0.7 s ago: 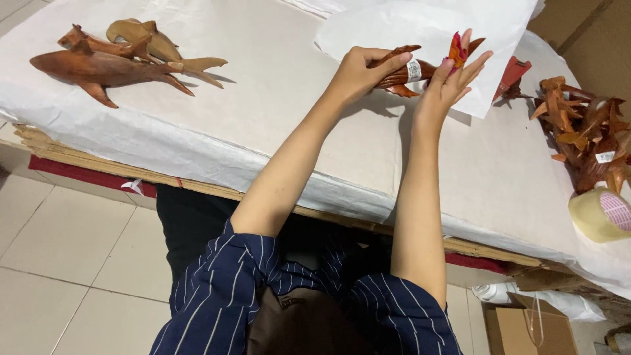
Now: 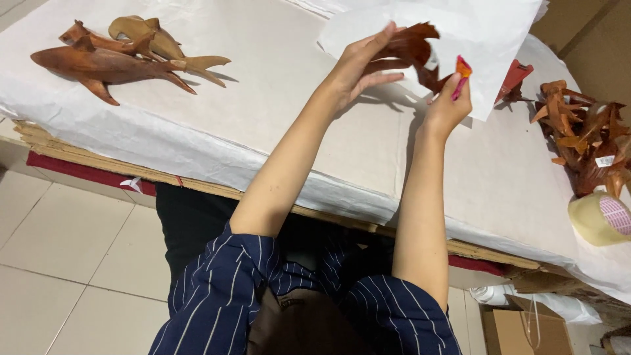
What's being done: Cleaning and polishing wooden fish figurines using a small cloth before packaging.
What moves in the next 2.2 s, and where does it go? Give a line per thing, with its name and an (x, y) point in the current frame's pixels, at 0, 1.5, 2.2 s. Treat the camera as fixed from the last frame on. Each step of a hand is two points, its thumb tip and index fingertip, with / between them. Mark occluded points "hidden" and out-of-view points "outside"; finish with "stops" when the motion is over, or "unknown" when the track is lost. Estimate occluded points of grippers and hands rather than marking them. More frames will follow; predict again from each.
dark wooden fish figurine with white label: (406, 49) (287, 7) (147, 7)
small pink and orange cloth: (461, 75) (394, 71) (372, 83)
left hand: (393, 26)/(409, 32) outside outside/(166, 6)
right hand: (459, 74)/(451, 66) (392, 69)/(389, 60) (368, 82)/(362, 79)

